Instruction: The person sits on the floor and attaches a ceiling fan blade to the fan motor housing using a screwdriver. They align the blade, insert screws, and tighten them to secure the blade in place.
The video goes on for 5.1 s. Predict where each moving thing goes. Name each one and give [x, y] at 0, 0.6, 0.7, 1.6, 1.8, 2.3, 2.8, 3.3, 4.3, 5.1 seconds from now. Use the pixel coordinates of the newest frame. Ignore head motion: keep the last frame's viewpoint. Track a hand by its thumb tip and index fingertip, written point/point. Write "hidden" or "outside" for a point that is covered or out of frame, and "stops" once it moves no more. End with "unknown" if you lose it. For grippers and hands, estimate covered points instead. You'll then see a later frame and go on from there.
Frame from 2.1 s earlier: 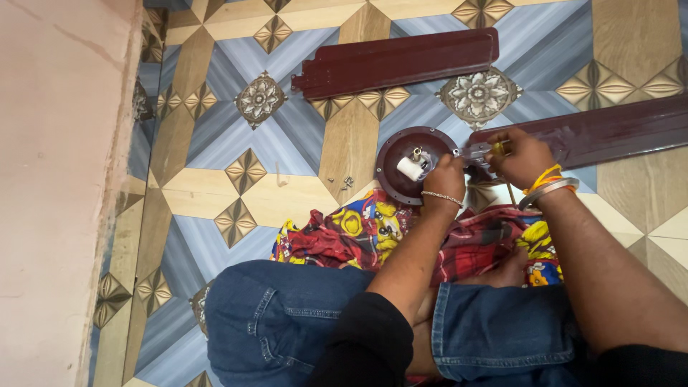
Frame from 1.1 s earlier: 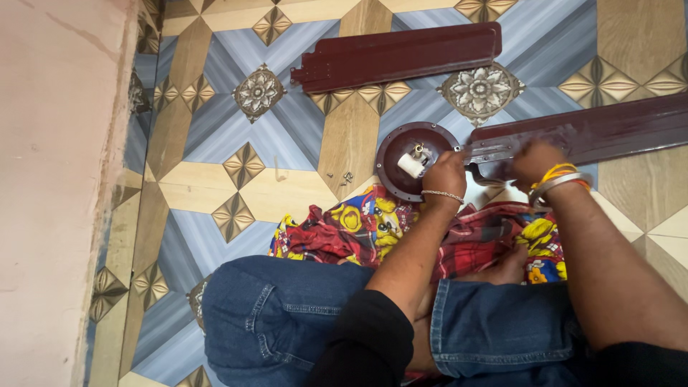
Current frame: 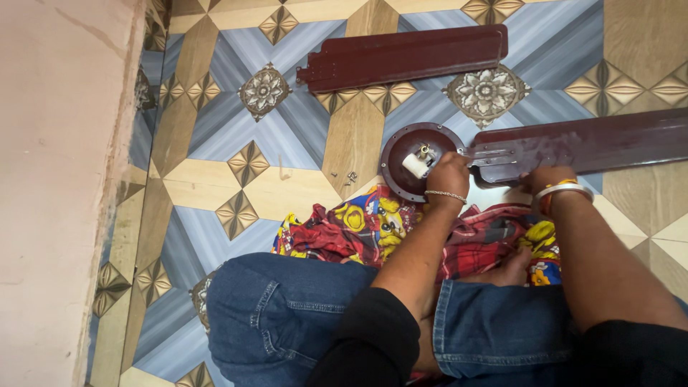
left hand: [463, 165]/[470, 160] [464, 165]/[468, 161] [465, 163]/[466, 161] [466, 167]/[469, 158] [465, 169]/[467, 153] [463, 172]/[461, 153] [478, 217]/[482, 209] [501, 199]/[493, 165] [431, 179]/[391, 153] [417, 192]/[394, 143]
right hand: [525, 182]/[527, 184] [523, 186]/[527, 179] [522, 188]/[525, 179] [515, 158]/[531, 153] [485, 164]/[483, 152] [482, 180]/[485, 175] [506, 186]/[513, 159] [507, 158]/[519, 148] [496, 177]/[497, 168] [483, 188]/[473, 150]

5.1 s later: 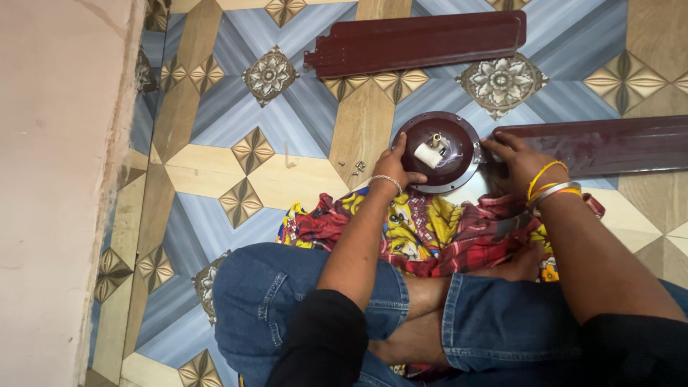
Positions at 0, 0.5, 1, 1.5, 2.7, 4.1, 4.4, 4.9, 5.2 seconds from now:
maroon fan blade: [597, 147] [594, 148] [595, 147] [591, 146] [590, 147] [577, 151] stops
left hand: [424, 183]/[401, 132] [426, 183]/[399, 133] [429, 182]/[399, 134] [430, 183]/[399, 137] [429, 183]/[399, 137] [446, 133]/[458, 145] [459, 148]/[478, 160] [443, 198]/[425, 188] [419, 198]/[404, 133]
right hand: [492, 181]/[484, 141] [500, 180]/[485, 139] [495, 171]/[483, 137] [497, 167]/[482, 136] [497, 167]/[480, 135] [457, 166]/[461, 150] [465, 189]/[461, 175] [481, 165]/[483, 156] [479, 163]/[481, 154]

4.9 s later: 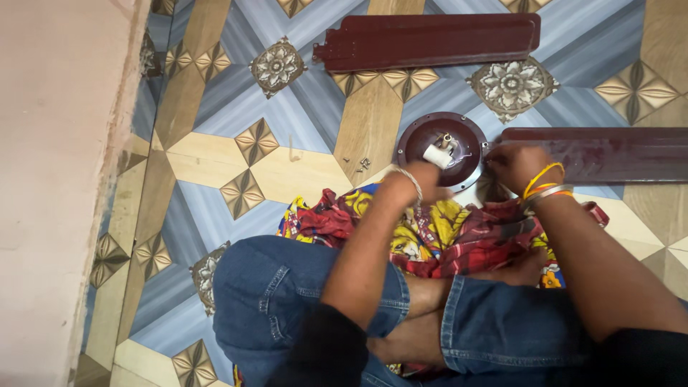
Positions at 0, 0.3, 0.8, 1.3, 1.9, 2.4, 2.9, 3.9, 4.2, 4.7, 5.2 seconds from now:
left hand: [449, 196]/[431, 186] [424, 195]/[413, 129] [424, 195]/[412, 130] [424, 193]/[411, 129] stops

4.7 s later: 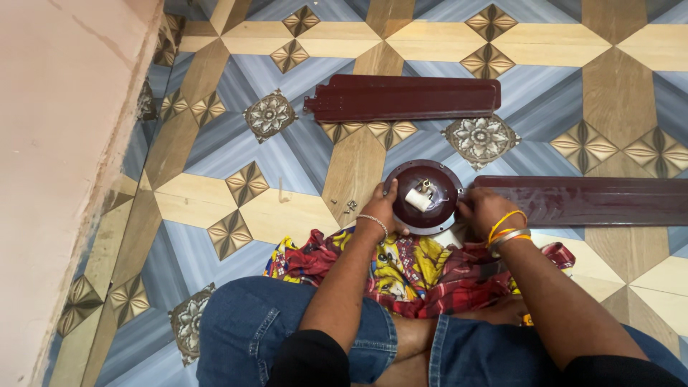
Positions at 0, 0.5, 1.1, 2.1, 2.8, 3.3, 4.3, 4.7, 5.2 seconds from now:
yellow-handled screwdriver: hidden hidden hidden [492, 180] [480, 186] [479, 186] [476, 188] [473, 189] [470, 188]
right hand: [459, 205]/[467, 198] [461, 206]/[468, 196] [459, 207]/[470, 200] [497, 172]/[502, 157] [478, 183]/[484, 174] [476, 183]/[482, 174] [465, 192]/[478, 176] [469, 188]/[470, 175] [467, 196]/[465, 183]

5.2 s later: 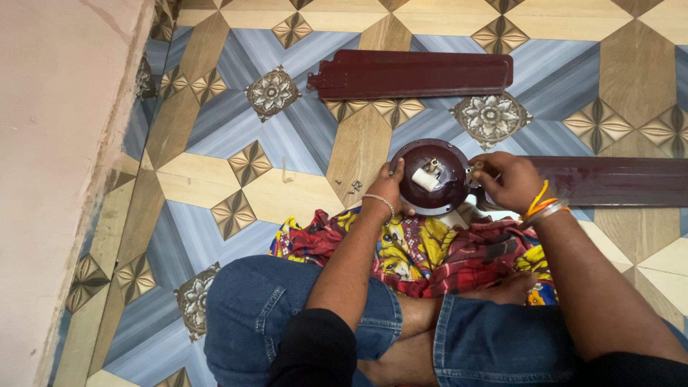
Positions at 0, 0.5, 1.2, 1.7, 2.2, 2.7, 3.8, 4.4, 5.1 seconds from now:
yellow-handled screwdriver: [477, 168] [480, 171] [484, 167] [486, 169] [489, 167] [484, 167] [486, 165] [488, 164] [492, 164]
left hand: [411, 217]/[400, 156] [411, 217]/[399, 157] [411, 216]/[399, 156] [414, 216]/[400, 156] [413, 217]/[400, 157] [413, 217]/[399, 157] [412, 217]/[400, 157] [343, 179]/[344, 178] [351, 184]/[353, 179]
right hand: [474, 175]/[472, 162] [475, 170]/[482, 163] [470, 172]/[497, 170] [475, 158]/[488, 166] [481, 157]/[491, 161] [486, 173]/[483, 160] [474, 169]/[498, 170] [485, 159]/[508, 165] [479, 164]/[503, 167]

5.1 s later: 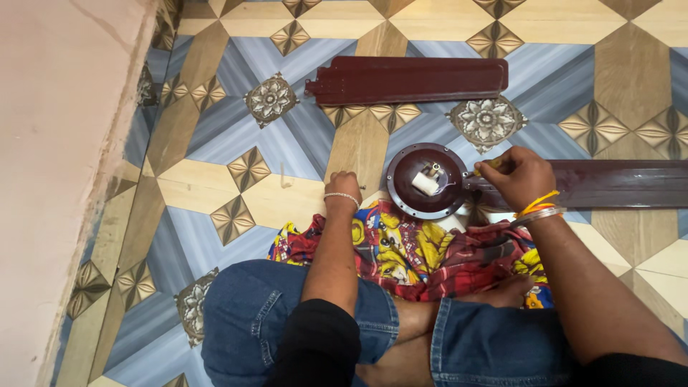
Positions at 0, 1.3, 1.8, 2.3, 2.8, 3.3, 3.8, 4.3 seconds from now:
maroon fan blade: [586, 185] [586, 185] [586, 185] [586, 185] [558, 184] [555, 185] [555, 185] [552, 195]
yellow-handled screwdriver: [490, 166] [501, 160] [462, 184] [492, 173] hidden hidden hidden hidden
small metal screw: hidden [366, 173] [440, 192] [471, 176] [465, 176] [464, 179] [463, 180] hidden
left hand: [351, 187]/[353, 182] [369, 176]/[367, 168] [440, 189]/[438, 184] [410, 178]/[394, 163] [414, 192]/[397, 170] [408, 203]/[398, 167] stops
right hand: [477, 166]/[501, 169] [507, 147]/[518, 148] [441, 199]/[448, 185] [484, 175]/[482, 166] [470, 179]/[472, 175] [465, 182]/[468, 178] stops

